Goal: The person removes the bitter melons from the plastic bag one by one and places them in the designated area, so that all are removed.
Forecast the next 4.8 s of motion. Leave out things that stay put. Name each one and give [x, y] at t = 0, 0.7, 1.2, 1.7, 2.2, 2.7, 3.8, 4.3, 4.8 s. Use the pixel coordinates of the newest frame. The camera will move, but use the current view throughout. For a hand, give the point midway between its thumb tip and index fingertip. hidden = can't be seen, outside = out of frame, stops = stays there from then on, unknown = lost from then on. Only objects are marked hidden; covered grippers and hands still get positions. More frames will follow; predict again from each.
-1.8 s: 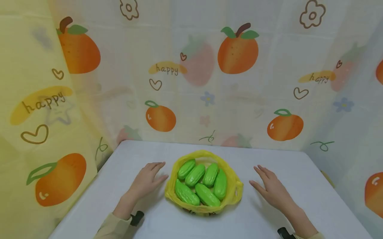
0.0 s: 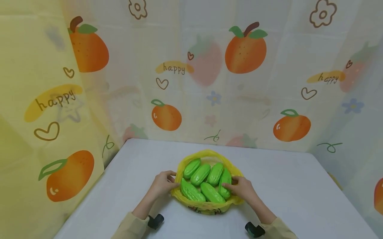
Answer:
green bitter melon: [225, 184] [225, 184] [225, 184] [227, 183] [230, 180] [237, 177] [253, 172] [259, 173] [263, 172]
right hand: [223, 181] [221, 182] [222, 181] [224, 180] [227, 177] [234, 174] [249, 170] [255, 169] [259, 169]

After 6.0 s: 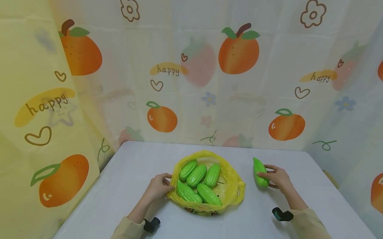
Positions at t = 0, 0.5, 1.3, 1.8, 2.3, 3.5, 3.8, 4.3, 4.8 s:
right hand: [257, 169] [257, 170] [257, 171] [258, 171] [259, 171] [266, 169] [265, 167] [254, 166] [240, 166]

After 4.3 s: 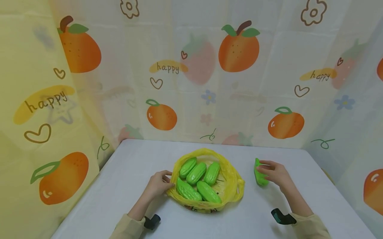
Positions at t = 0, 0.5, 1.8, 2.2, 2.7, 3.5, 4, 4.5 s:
right hand: [254, 164] [240, 164] [211, 178] [207, 183] [204, 187] [204, 191] stops

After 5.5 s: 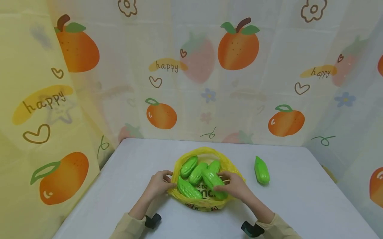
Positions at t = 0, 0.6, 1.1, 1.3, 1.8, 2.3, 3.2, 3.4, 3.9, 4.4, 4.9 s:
green bitter melon: [215, 185] [218, 181] [225, 174] [228, 171] [239, 169] [250, 167] [266, 165] [270, 164] [276, 165] [282, 166] [283, 169]
right hand: [211, 181] [215, 176] [222, 171] [226, 168] [237, 166] [248, 165] [265, 162] [269, 162] [275, 163] [280, 163] [282, 166]

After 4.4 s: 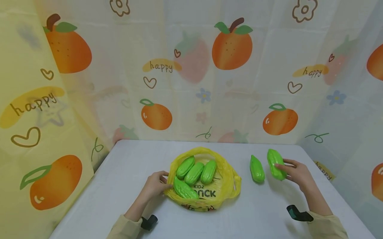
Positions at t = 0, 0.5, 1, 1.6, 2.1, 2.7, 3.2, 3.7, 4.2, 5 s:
green bitter melon: [276, 165] [278, 167] [277, 170] [274, 171] [271, 170] stops
right hand: [275, 162] [277, 164] [276, 165] [273, 167] [270, 167] [268, 167] [268, 167] [271, 166] [274, 162] [261, 157]

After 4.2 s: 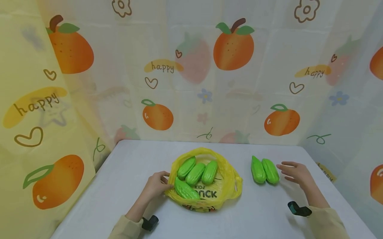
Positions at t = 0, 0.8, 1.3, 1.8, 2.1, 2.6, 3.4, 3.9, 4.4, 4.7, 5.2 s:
right hand: [276, 163] [262, 157] [247, 156] [236, 156] [229, 156] [218, 157] [212, 162] [209, 166] stops

